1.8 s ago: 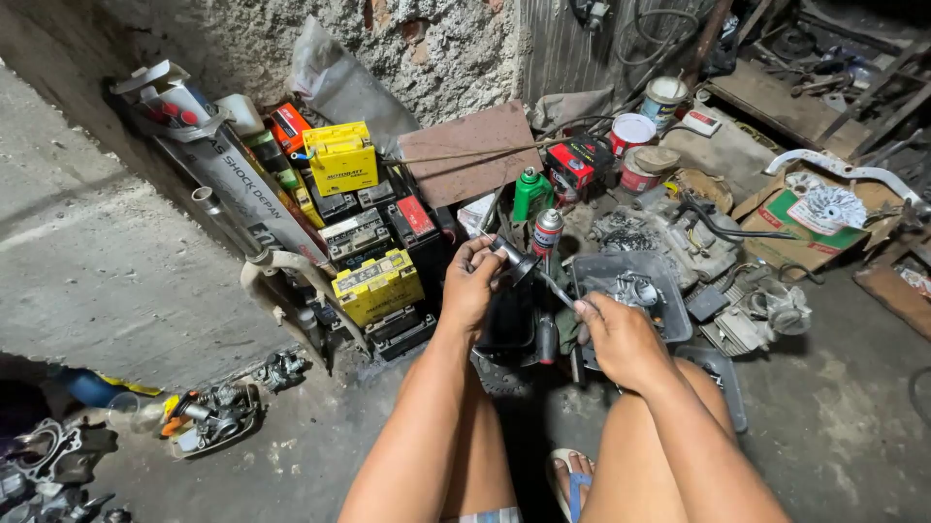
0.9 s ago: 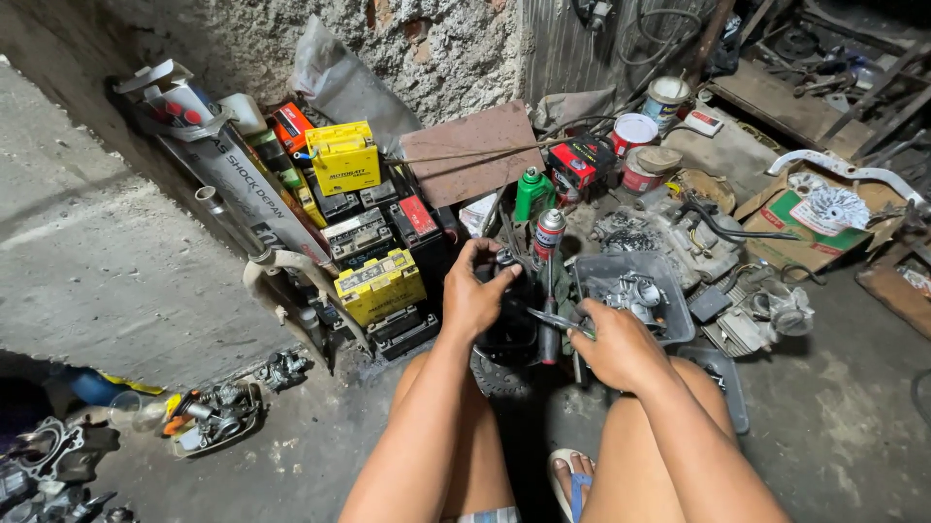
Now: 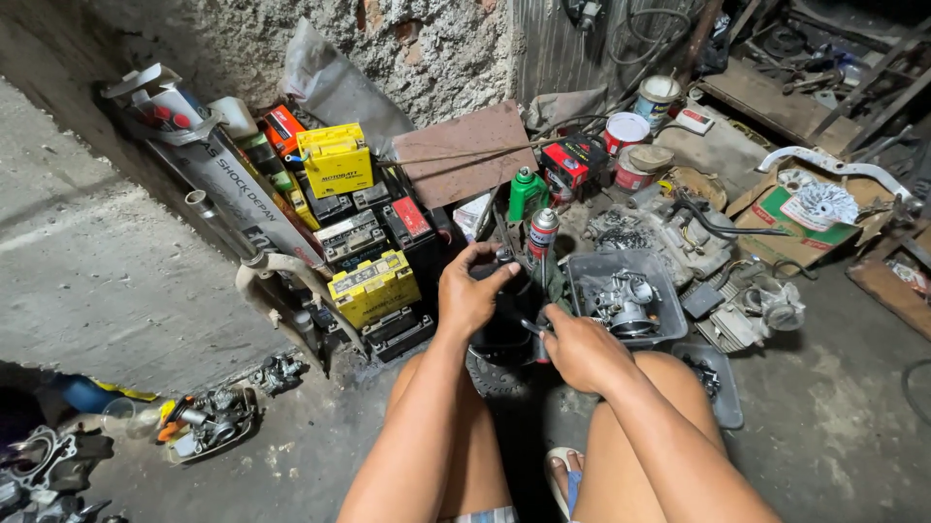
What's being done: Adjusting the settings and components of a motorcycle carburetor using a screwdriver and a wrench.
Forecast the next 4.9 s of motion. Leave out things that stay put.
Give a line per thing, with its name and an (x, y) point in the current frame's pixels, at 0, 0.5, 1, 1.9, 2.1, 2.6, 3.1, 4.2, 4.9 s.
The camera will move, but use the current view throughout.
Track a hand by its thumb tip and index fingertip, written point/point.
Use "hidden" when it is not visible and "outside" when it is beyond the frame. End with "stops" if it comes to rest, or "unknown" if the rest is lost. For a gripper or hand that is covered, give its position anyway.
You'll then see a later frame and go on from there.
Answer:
carburetor slide with black rubber diaphragm: (505, 269) (510, 273) (511, 273) (587, 265) (590, 265) (592, 274) hidden hidden hidden
silver carburetor body: (627, 304) (627, 304) (627, 304) (627, 304) (627, 304) (627, 304) (639, 286) (637, 272) (618, 255)
left hand: (517, 270)/(501, 252) (519, 273)/(503, 255) (520, 272)/(502, 258) (591, 268)/(577, 255) (596, 270)/(584, 255) (595, 269)/(584, 259) (625, 309)/(615, 281) (636, 305)/(624, 237) (618, 260)/(589, 237)
right hand: (548, 342)/(552, 316) (550, 347)/(539, 322) (541, 363)/(529, 326) (617, 316)/(621, 313) (650, 304)/(650, 304) (667, 312)/(675, 314) (639, 325)/(651, 313) (643, 264)/(647, 259) (648, 287)/(649, 283)

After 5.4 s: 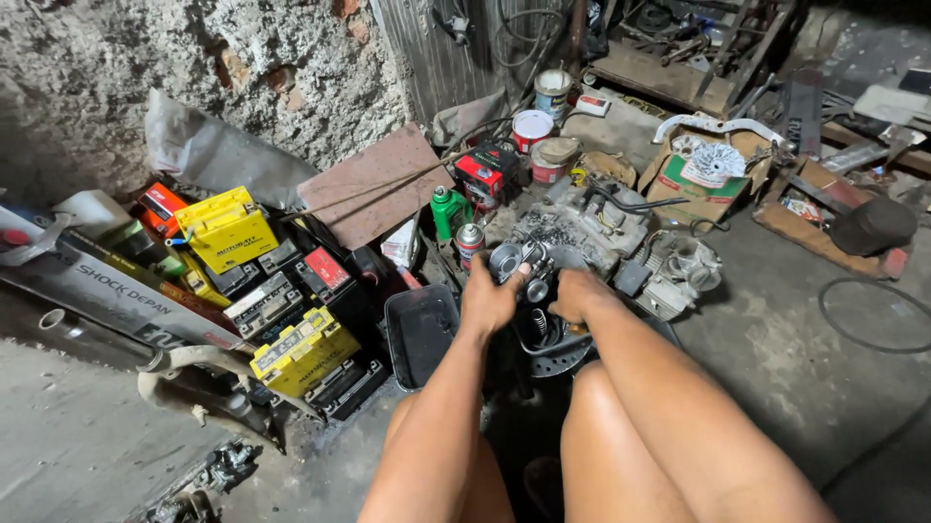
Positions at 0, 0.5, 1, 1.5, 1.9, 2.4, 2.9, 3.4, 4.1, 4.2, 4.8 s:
silver carburetor body: (519, 266) (515, 262) (514, 259) (524, 259) (547, 265) (553, 274) (559, 283) (562, 281) (557, 293) (556, 295) (551, 308)
small silver carburetor float bowl: hidden (543, 335) (547, 341) (564, 295) (573, 301) (571, 309) (572, 316) (571, 313) (553, 269) (533, 270) (404, 293)
left hand: (524, 266)/(493, 254) (519, 259)/(488, 255) (519, 256)/(488, 253) (535, 262)/(499, 247) (559, 279)/(526, 253) (558, 287)/(528, 264) (557, 299)/(532, 265) (555, 301)/(544, 263) (513, 255)/(518, 261) (503, 250)/(520, 261) (382, 286)/(402, 289)
right hand: (550, 311)/(563, 285) (550, 307)/(564, 281) (542, 324)/(560, 294) (557, 317)/(570, 277) (560, 327)/(591, 298) (561, 334)/(594, 317) (561, 333)/(589, 310) (563, 329)/(586, 295) (550, 296)/(579, 243) (534, 298)/(554, 243) (466, 352)/(474, 332)

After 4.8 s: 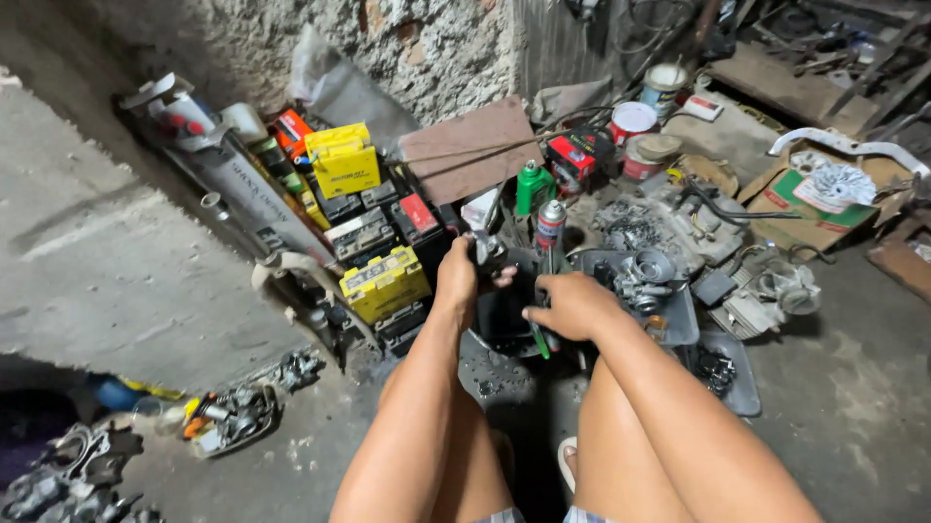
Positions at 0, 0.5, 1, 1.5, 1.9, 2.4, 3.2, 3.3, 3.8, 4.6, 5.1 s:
green-handled cleaning brush: (538, 336) (518, 300) (527, 290) (520, 272) (518, 274) (527, 270) (519, 273) (526, 267) (535, 285) (542, 301) (548, 308)
small silver carburetor float bowl: (486, 248) (482, 251) (478, 251) (467, 266) (474, 272) (469, 261) (466, 266) (465, 263) (460, 261) (469, 269) (471, 268)
left hand: (472, 235)/(486, 244) (465, 234)/(472, 246) (474, 249)/(465, 237) (444, 244)/(461, 260) (453, 244)/(467, 260) (443, 242)/(449, 248) (442, 246)/(460, 258) (441, 247)/(458, 256) (434, 244)/(441, 246) (452, 246)/(454, 255) (450, 243)/(445, 254)
right hand: (533, 314)/(543, 299) (530, 336)/(525, 290) (536, 296)/(546, 286) (542, 273)/(550, 290) (539, 279)/(550, 287) (544, 272)/(551, 282) (542, 275)/(554, 286) (546, 271)/(558, 279) (556, 288)/(569, 301) (558, 317)/(562, 301) (567, 316)/(573, 305)

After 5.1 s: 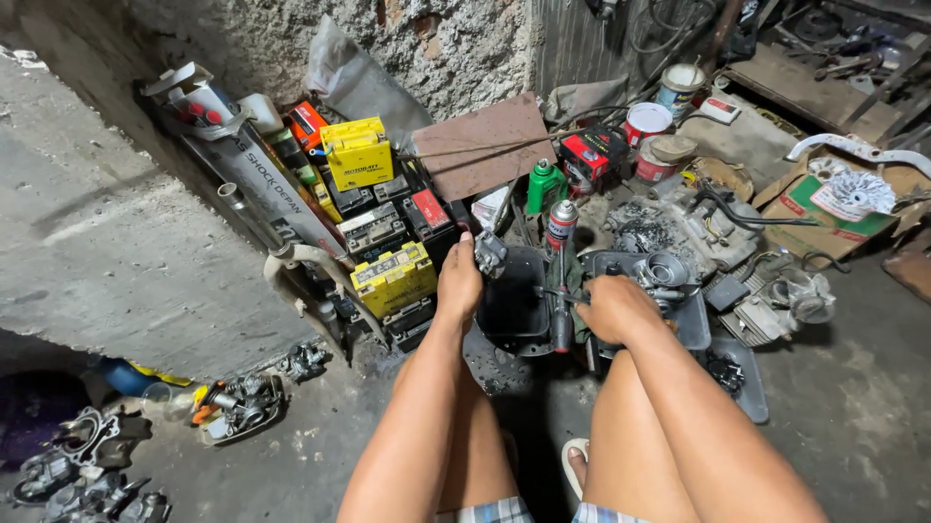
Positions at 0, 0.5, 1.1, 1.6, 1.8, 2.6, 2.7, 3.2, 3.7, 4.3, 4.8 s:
green-handled cleaning brush: (567, 296) (565, 290) (567, 294) (567, 296) (567, 296) (549, 264) stops
right hand: (586, 306)/(593, 296) (582, 305)/(589, 292) (586, 308)/(589, 294) (586, 306)/(588, 291) (585, 306)/(589, 289) (570, 276)/(568, 273) stops

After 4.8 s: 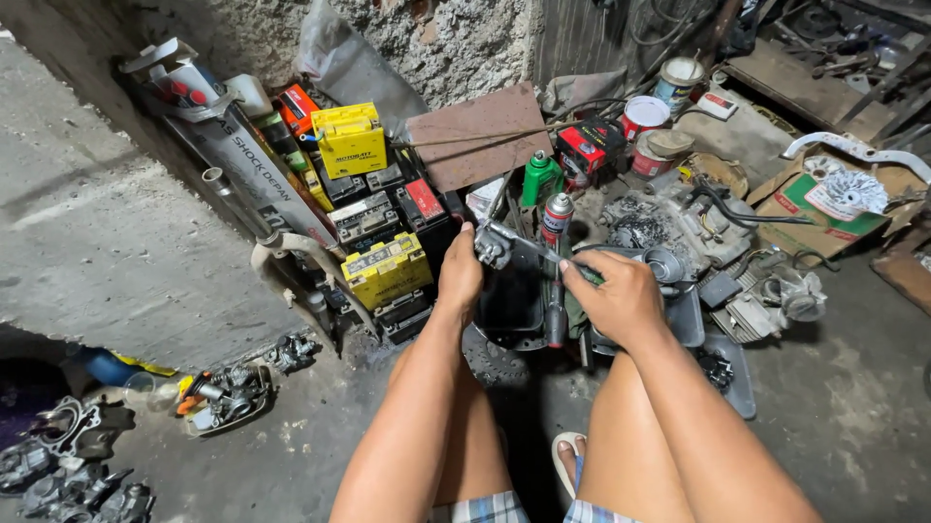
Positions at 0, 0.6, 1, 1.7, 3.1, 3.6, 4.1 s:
small silver carburetor float bowl: (493, 247) (490, 246) (481, 240) (472, 238) (472, 239) (473, 235) (480, 242)
left hand: (469, 227)/(474, 226) (468, 223)/(475, 227) (453, 223)/(466, 227) (442, 221)/(466, 239) (443, 223)/(468, 241) (443, 223)/(465, 243) (456, 222)/(475, 238)

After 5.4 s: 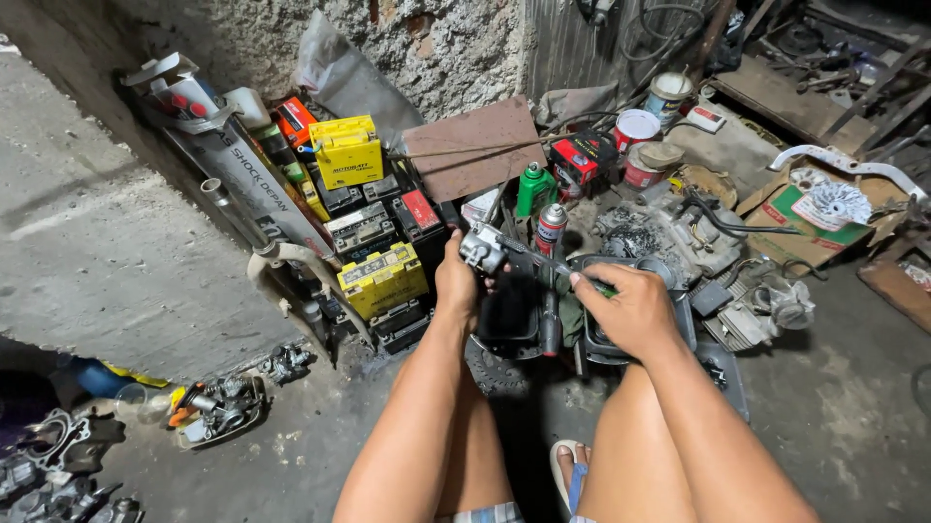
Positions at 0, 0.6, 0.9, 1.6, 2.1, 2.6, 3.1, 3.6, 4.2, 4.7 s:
green-handled cleaning brush: (559, 269) (561, 269) (568, 271) (568, 271) (567, 268) (577, 261) (556, 276) (565, 270) (569, 273) (576, 264)
small silver carburetor float bowl: (483, 248) (508, 256) (508, 257) (501, 253) (498, 253) (507, 252) (508, 252) (500, 251) (507, 256) (511, 254)
left hand: (458, 227)/(481, 248) (483, 231)/(491, 234) (488, 232)/(496, 237) (475, 229)/(491, 248) (473, 228)/(490, 247) (480, 227)/(494, 246) (481, 231)/(494, 247) (476, 233)/(483, 232) (482, 230)/(493, 225) (492, 227)/(505, 233)

